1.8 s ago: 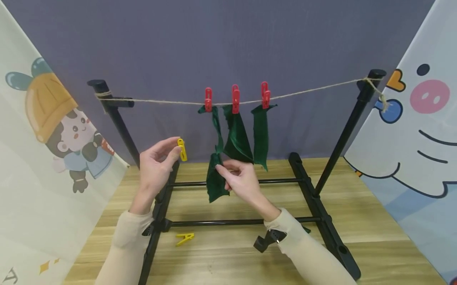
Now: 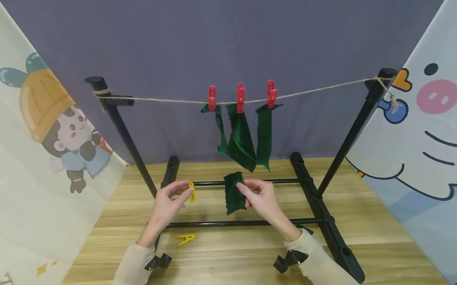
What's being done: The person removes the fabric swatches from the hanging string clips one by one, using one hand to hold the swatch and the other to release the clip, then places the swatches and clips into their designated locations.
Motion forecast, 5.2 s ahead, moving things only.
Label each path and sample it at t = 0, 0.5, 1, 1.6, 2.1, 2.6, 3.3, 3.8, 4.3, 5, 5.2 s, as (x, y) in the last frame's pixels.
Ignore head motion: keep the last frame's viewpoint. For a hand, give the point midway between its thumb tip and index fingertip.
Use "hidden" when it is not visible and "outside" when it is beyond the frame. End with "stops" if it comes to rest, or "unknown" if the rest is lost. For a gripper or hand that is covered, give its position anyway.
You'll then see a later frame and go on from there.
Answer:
yellow clothespin: (192, 192) (191, 202) (189, 215) (185, 223) (185, 227) (184, 232) (180, 240) (178, 238) (186, 230) (188, 234) (188, 234)
short green fabric swatch: (233, 193) (243, 201) (259, 205) (281, 209) (297, 215) (297, 230) (295, 237) stops
left hand: (192, 188) (191, 199) (190, 211) (186, 220) (185, 224) (185, 230) (182, 232) (184, 234) (182, 231) (180, 236) (179, 232)
right hand: (240, 186) (247, 193) (265, 199) (290, 204) (308, 210) (306, 222) (303, 234) (303, 234) (303, 234) (307, 234) (307, 226)

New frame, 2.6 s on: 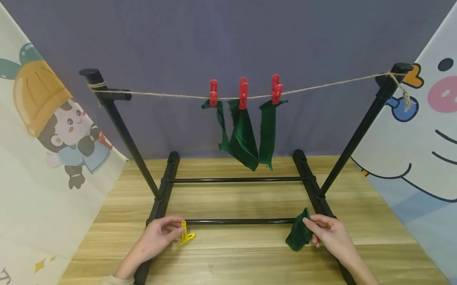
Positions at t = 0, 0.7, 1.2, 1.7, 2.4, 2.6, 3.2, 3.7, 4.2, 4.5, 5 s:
yellow clothespin: (184, 230) (179, 238) (178, 237) (186, 229) (188, 233) stops
short green fabric swatch: (299, 230) (297, 238) (298, 239) (299, 238) (301, 239) (303, 242) (311, 262) stops
left hand: (185, 228) (182, 231) (184, 232) (182, 229) (180, 234) (179, 231) (180, 220) (180, 214) (182, 211) (184, 204) (184, 188)
right hand: (308, 222) (305, 234) (305, 234) (305, 234) (309, 234) (310, 226) (307, 209) (304, 205) (299, 199) (292, 193) (283, 183)

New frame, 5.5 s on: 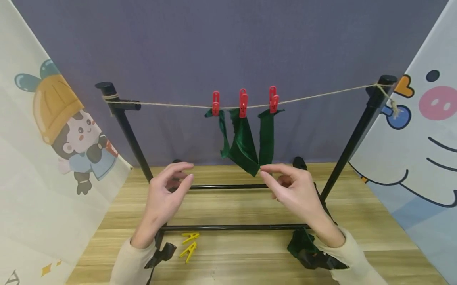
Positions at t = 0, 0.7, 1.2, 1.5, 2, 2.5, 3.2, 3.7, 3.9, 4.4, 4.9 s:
red clothespin: (216, 103) (216, 103) (216, 103) (216, 103) (216, 103) (216, 103) (215, 104) (214, 104) (212, 102) (212, 95) (209, 93)
narrow twisted green fabric swatch: (223, 131) (223, 131) (223, 131) (223, 131) (223, 131) (223, 131) (217, 138) (216, 139) (214, 139) (215, 148) (216, 154)
left hand: (193, 173) (199, 150) (204, 133) (204, 126) (207, 113) (213, 103) (221, 93) (218, 92) (217, 91) (215, 83) (211, 80)
right hand: (264, 175) (242, 158) (233, 147) (232, 141) (226, 134) (221, 125) (220, 130) (219, 131) (217, 133) (218, 141) (218, 147)

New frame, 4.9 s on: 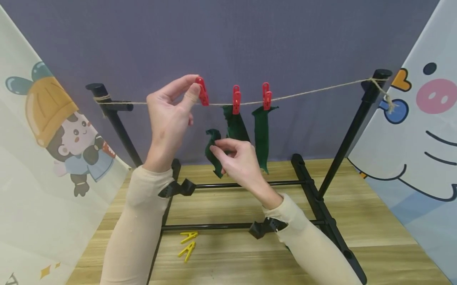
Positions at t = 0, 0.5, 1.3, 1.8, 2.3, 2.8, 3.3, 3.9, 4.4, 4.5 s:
red clothespin: (202, 92) (199, 93) (192, 102) (190, 123) (193, 145) (190, 154) (191, 164) (194, 181) (196, 190) (199, 192)
narrow twisted green fabric swatch: (211, 153) (213, 155) (215, 160) (218, 163) (221, 170) (224, 176) (226, 181) (230, 186) (236, 192) (238, 193)
left hand: (202, 79) (198, 82) (191, 94) (189, 118) (191, 139) (190, 150) (190, 160) (190, 176) (191, 187) (193, 190)
right hand: (212, 146) (214, 148) (217, 154) (220, 158) (224, 164) (226, 171) (230, 176) (234, 182) (239, 186) (240, 187)

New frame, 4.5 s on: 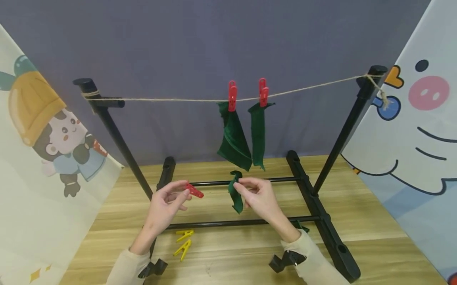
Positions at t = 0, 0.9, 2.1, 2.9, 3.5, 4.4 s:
red clothespin: (194, 191) (193, 205) (188, 227) (186, 236) (190, 249) (187, 254)
narrow twisted green fabric swatch: (234, 192) (241, 196) (256, 201) (268, 206) (270, 204) (278, 218)
left hand: (189, 189) (186, 212) (182, 232) (181, 242) (185, 256) (180, 261)
right hand: (236, 185) (243, 190) (259, 194) (272, 198) (275, 197) (283, 217)

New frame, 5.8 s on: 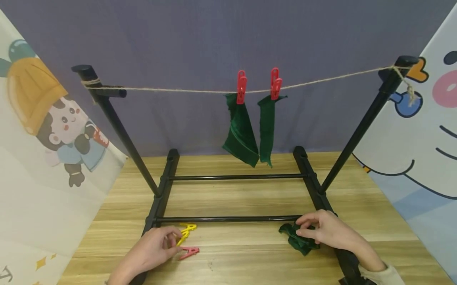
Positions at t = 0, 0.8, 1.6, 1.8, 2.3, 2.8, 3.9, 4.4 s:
left hand: (183, 247) (183, 235) (188, 223) (189, 223) (189, 220) (190, 216) (198, 198) (202, 188)
right hand: (300, 230) (296, 217) (291, 207) (291, 206) (289, 201) (287, 199) (277, 184) (273, 179)

